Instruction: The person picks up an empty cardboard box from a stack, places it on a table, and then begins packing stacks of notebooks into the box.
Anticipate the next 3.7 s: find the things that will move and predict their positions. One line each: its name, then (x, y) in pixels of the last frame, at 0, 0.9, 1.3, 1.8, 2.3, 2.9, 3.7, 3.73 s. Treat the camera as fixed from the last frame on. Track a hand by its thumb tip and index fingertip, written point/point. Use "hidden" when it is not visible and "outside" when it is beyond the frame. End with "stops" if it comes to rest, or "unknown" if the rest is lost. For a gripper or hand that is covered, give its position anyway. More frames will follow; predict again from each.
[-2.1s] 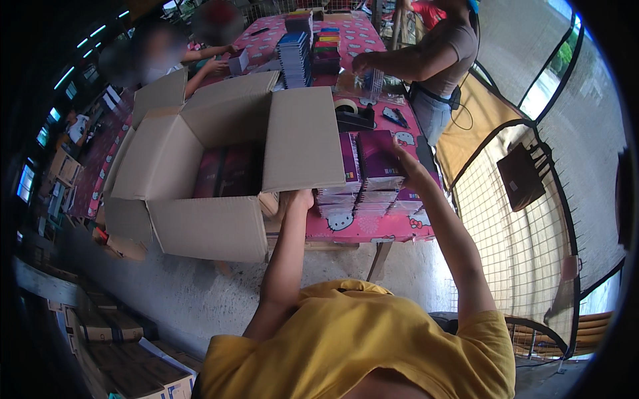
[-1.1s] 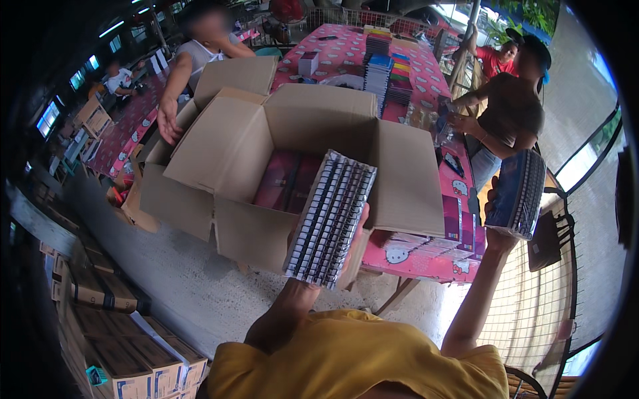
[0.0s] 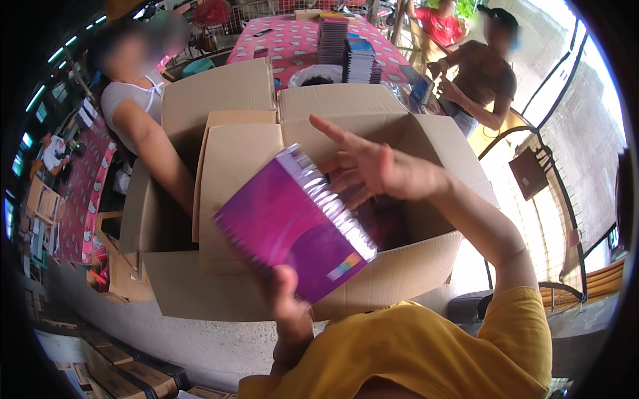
purple spiral notebook bundle: (295, 224) (404, 216) stops
purple spiral notebook bundle: hidden hidden (485, 194) (485, 194) (515, 203) (496, 215) (257, 286) (257, 277)
purple spiral notebook bundle: hidden hidden (494, 201) (494, 201) (495, 194) (497, 186) (324, 184) (317, 185)
left hand: (272, 273)/(261, 224) (442, 300)/(418, 228) (494, 260)/(487, 246) (498, 243)/(487, 231) (528, 197)/(516, 186) (498, 199)/(503, 189) (223, 347)/(218, 298) (214, 338)/(213, 292)
right hand: (353, 170)/(324, 133) (533, 152)/(536, 136) (510, 191)/(510, 186) (484, 202)/(492, 204) (547, 207)/(530, 191) (504, 188)/(503, 181) (317, 171)/(324, 161) (317, 166)/(324, 159)

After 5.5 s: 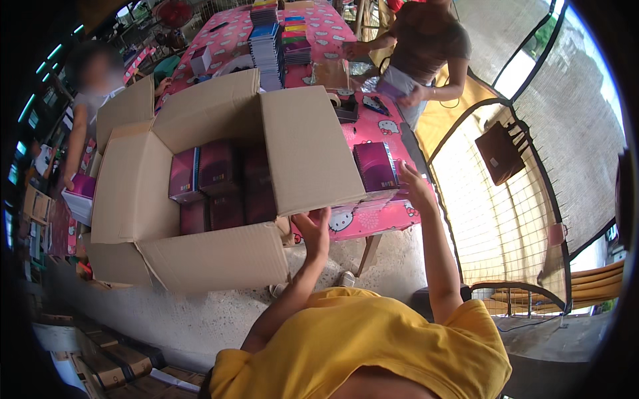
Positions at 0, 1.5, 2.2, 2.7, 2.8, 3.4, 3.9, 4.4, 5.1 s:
purple spiral notebook bundle: (375, 167) (195, 187) (182, 213) stops
purple spiral notebook bundle: hidden (124, 268) (196, 181) (221, 205) stops
purple spiral notebook bundle: hidden hidden hidden hidden hidden (398, 161) (414, 156) (254, 100) (256, 158)
purple spiral notebook bundle: hidden hidden hidden hidden hidden (368, 177) (370, 201) (155, 209) (125, 202)
left hand: (328, 207)/(305, 196) (119, 286)/(123, 241) (83, 263)/(76, 224) (90, 276)/(85, 221) (115, 308)/(108, 229) (335, 195)/(317, 186) (370, 227)/(359, 200) (119, 264)/(124, 231) (94, 247)/(96, 222)
right hand: (404, 159)/(398, 163) (202, 159)/(200, 168) (187, 168)/(201, 175) (226, 207)/(243, 188) (204, 171)/(219, 151) (395, 159)/(421, 147) (420, 149)/(425, 140) (258, 88)/(267, 57) (251, 180)/(249, 151)

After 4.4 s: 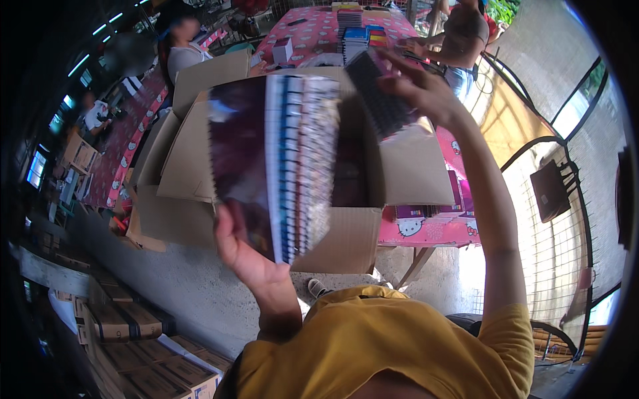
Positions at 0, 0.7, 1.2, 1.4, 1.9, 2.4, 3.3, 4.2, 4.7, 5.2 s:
purple spiral notebook bundle: (381, 95) (349, 150) stops
purple spiral notebook bundle: (273, 168) (209, 159) (353, 143) (351, 188) stops
purple spiral notebook bundle: hidden hidden hidden hidden (452, 182) (455, 190) (285, 134) (267, 136) stops
purple spiral notebook bundle: hidden hidden hidden hidden (468, 194) (473, 198) (427, 119) (308, 133) stops
purple spiral notebook bundle: hidden hidden hidden hidden hidden hidden (442, 207) (442, 207) (442, 207) (476, 191)
left hand: (216, 213)/(239, 178) (167, 194)/(173, 171) (223, 171)/(222, 134) (187, 186)/(190, 149) (438, 268)/(443, 235) (464, 211)/(449, 190) (268, 149)/(258, 114) (282, 164)/(285, 132) (413, 224)/(391, 208) (421, 231)/(415, 204)
right hand: (394, 85)/(394, 60) (341, 171)/(342, 143) (327, 119)/(334, 96) (360, 125)/(366, 99) (494, 161)/(494, 159) (470, 204)/(479, 195) (454, 121)/(451, 89) (319, 140)/(325, 108) (444, 199)/(454, 206) (478, 200)/(488, 191)

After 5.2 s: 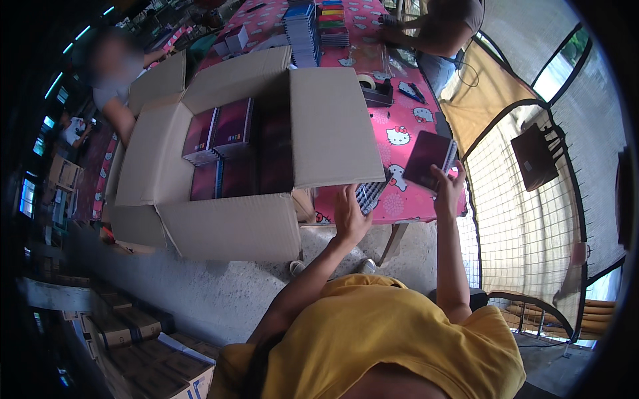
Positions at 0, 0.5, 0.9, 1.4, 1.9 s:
purple spiral notebook bundle: (430, 161) (276, 92) (270, 109) (277, 111) (192, 132)
purple spiral notebook bundle: (370, 194) (293, 270) (160, 297) (114, 258) (128, 174)
left hand: (371, 209)/(358, 180) (290, 274)/(284, 259) (149, 313)/(148, 305) (99, 276)/(103, 263) (111, 215)/(120, 188)
right hand: (435, 170)/(449, 159) (287, 80)/(292, 51) (268, 122)/(275, 99) (283, 141)/(268, 114) (160, 163)/(187, 141)

